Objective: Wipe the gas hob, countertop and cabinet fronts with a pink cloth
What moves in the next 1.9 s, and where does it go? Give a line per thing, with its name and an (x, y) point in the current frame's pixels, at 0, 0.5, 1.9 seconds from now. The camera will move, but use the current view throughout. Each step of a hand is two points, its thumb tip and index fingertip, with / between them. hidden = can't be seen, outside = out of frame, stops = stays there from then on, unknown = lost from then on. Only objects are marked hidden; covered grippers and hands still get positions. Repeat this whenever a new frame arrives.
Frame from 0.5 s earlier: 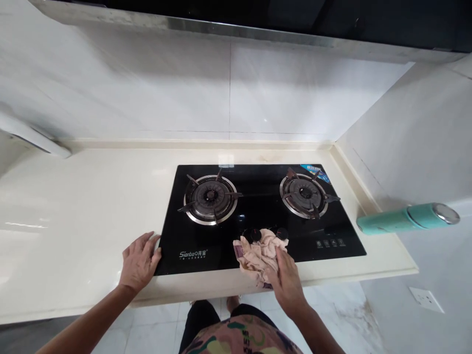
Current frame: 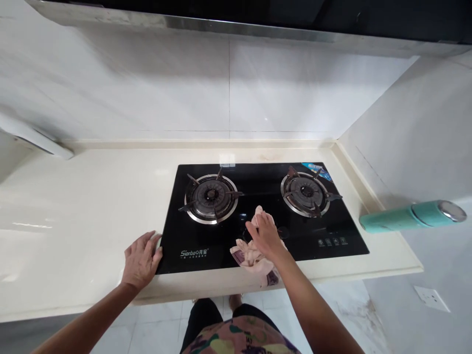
pink cloth with purple trim: (255, 256) (261, 260) (159, 272)
left hand: (160, 247)/(161, 236) (160, 247)/(161, 236) (131, 278)/(136, 260)
right hand: (249, 225)/(254, 213) (248, 271)/(263, 236) (142, 294)/(156, 267)

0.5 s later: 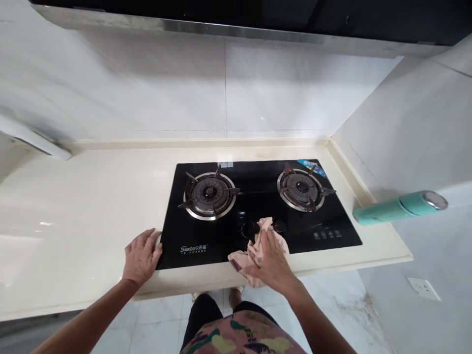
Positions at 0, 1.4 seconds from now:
pink cloth with purple trim: (258, 254) (158, 267)
left hand: (159, 243)/(160, 233) (132, 273)/(136, 256)
right hand: (246, 264)/(260, 231) (142, 289)/(155, 262)

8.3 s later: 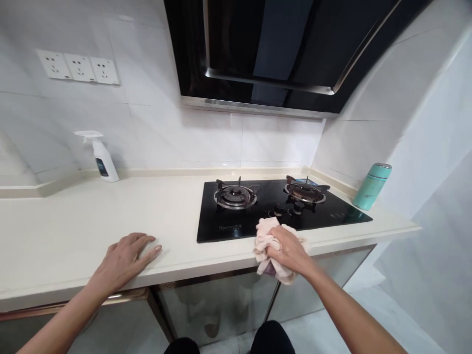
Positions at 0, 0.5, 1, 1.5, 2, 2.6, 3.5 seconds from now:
pink cloth with purple trim: (274, 250) (273, 224) (271, 208) (262, 217) (216, 240) (158, 265) (291, 243)
left hand: (156, 250)/(155, 244) (153, 253)/(152, 247) (153, 253)/(152, 247) (155, 250)/(153, 247) (146, 244)/(151, 241) (143, 256)/(153, 244) (174, 242)/(173, 236)

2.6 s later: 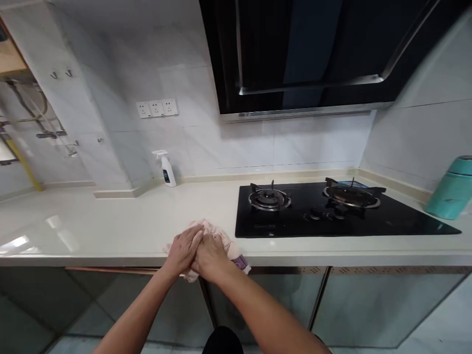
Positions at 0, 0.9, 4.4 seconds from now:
pink cloth with purple trim: (208, 248) (331, 246) (406, 251)
left hand: (198, 238)/(203, 231) (218, 232)/(217, 227) unknown
right hand: (190, 263)/(193, 238) (344, 225)/(340, 222) (404, 238)/(408, 236)

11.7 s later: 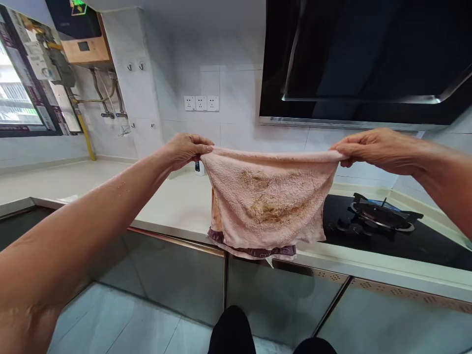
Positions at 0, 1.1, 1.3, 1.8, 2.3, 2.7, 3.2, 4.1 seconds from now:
pink cloth with purple trim: (267, 203) (254, 215) (257, 208) (257, 208) (254, 208) (252, 205) (241, 210) (241, 204)
left hand: (214, 150)/(213, 148) (205, 164)/(207, 160) (200, 158)/(204, 155) (197, 153)/(200, 152) (194, 151)/(193, 150) (191, 151)/(187, 147) (190, 152)/(186, 149) (193, 150)/(188, 151)
right hand: (329, 150)/(334, 160) (307, 185)/(315, 186) (304, 172)/(315, 174) (307, 167)/(315, 176) (296, 170)/(309, 170) (296, 175)/(292, 168) (290, 163)/(292, 176) unknown

